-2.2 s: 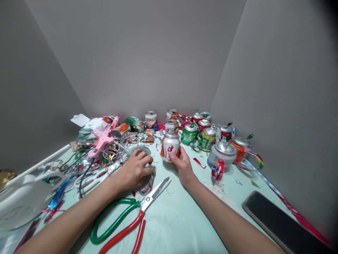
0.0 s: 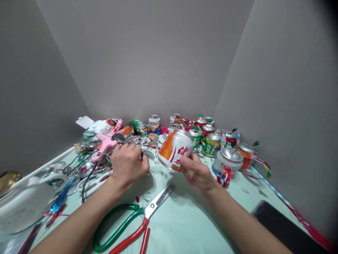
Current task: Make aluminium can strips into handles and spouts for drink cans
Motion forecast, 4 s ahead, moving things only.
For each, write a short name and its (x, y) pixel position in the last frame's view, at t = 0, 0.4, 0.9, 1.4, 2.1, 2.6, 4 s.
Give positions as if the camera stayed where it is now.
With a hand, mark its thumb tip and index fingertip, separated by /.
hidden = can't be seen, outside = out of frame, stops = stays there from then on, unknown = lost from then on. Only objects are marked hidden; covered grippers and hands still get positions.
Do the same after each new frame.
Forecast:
white and orange drink can: (175, 150) (178, 155) (189, 172) (177, 167) (165, 162) (159, 168) (158, 170)
red, white and green aluminium strip: hidden hidden (151, 175) (147, 167) (124, 156) (140, 170) (146, 172)
left hand: (143, 155)/(140, 160) (149, 152)/(150, 152) (163, 174)/(170, 166) (160, 166)/(161, 165) (144, 148)/(144, 146) (148, 156)/(151, 157) (151, 159)/(155, 158)
right hand: (179, 158)/(170, 150) (189, 165)/(170, 156) (208, 176)/(173, 171) unknown

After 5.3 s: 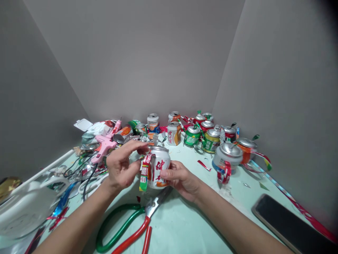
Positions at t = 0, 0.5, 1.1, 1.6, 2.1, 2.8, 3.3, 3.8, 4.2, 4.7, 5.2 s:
white and orange drink can: (158, 167) (165, 156) (160, 162) (159, 163) (159, 162) (168, 151) (168, 151) (168, 151) (168, 150) (165, 152) (164, 152)
red, white and green aluminium strip: (145, 171) (157, 161) (149, 169) (148, 171) (148, 171) (160, 151) (158, 149) (156, 151) (158, 152) (166, 156) (166, 157)
left hand: (142, 159)/(149, 146) (153, 153)/(151, 147) (147, 154)/(152, 155) (146, 157)/(152, 157) (147, 157)/(154, 154) (159, 163)/(154, 162) (159, 163)/(155, 160) (158, 164)/(154, 162) (159, 165)/(155, 166) (161, 170)/(161, 173) (160, 174)/(162, 175)
right hand: (160, 174)/(152, 166) (168, 161)/(164, 153) (163, 166)/(159, 157) (161, 168)/(158, 156) (163, 167)/(160, 156) (171, 153)/(167, 150) (169, 152)/(165, 149) (169, 153)/(165, 147) (169, 155)/(165, 146) (172, 159)/(165, 149) (170, 159)/(167, 150)

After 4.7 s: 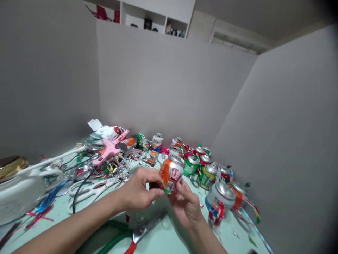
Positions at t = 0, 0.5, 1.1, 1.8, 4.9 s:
white and orange drink can: (171, 174) (170, 174) (172, 173) (174, 173) (186, 168)
red, white and green aluminium strip: (172, 179) (172, 180) (161, 171) (162, 171) (175, 161)
left hand: (165, 191)/(164, 194) (164, 195)/(164, 197) (161, 185)/(155, 187) (160, 186)/(155, 187) unknown
right hand: (177, 183)/(171, 171) (175, 183)/(172, 173) (174, 178)/(171, 169) (176, 178)/(173, 168) (187, 171)/(185, 167)

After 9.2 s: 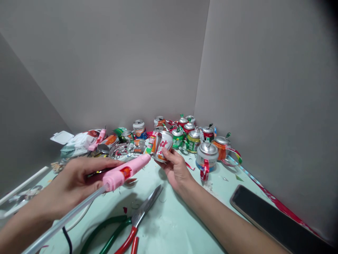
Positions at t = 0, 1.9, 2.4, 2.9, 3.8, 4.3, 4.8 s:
white and orange drink can: (163, 146) (163, 146) (162, 146) (163, 148) (153, 156) (150, 158) (150, 157)
red, white and green aluminium strip: (151, 143) (153, 143) (152, 144) (155, 145) (143, 152) (137, 156) (137, 155)
pink hot glue gun: (126, 173) hidden hidden (95, 141) (89, 155) stops
right hand: (162, 148)/(163, 143) (163, 147)/(162, 143) (164, 147)/(163, 143) (164, 148)/(163, 146) (155, 156)/(153, 153) (150, 158)/(148, 154) (150, 158)/(148, 155)

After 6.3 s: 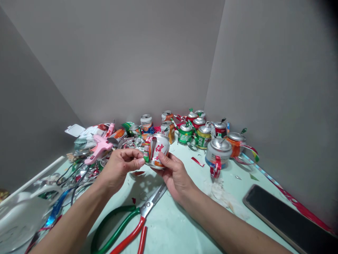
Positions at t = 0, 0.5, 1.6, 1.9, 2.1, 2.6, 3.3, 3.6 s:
white and orange drink can: (158, 151) (158, 151) (157, 150) (155, 152) (153, 152) (146, 149) (137, 146) (137, 146)
red, white and green aluminium strip: (147, 150) (147, 150) (155, 145) (158, 144) (157, 143) stops
left hand: (149, 162)/(143, 160) (148, 163)/(143, 161) (144, 157)/(140, 154) (144, 154)/(140, 153) (140, 147)/(139, 149) (144, 151)/(150, 152) (141, 153)/(145, 144) (141, 154)/(143, 143)
right hand: (159, 152)/(156, 149) (159, 152)/(156, 149) (163, 147)/(158, 148) (163, 147)/(156, 149) (161, 147)/(155, 149) (160, 146)/(157, 150) (151, 164)/(156, 147) (151, 163)/(157, 148)

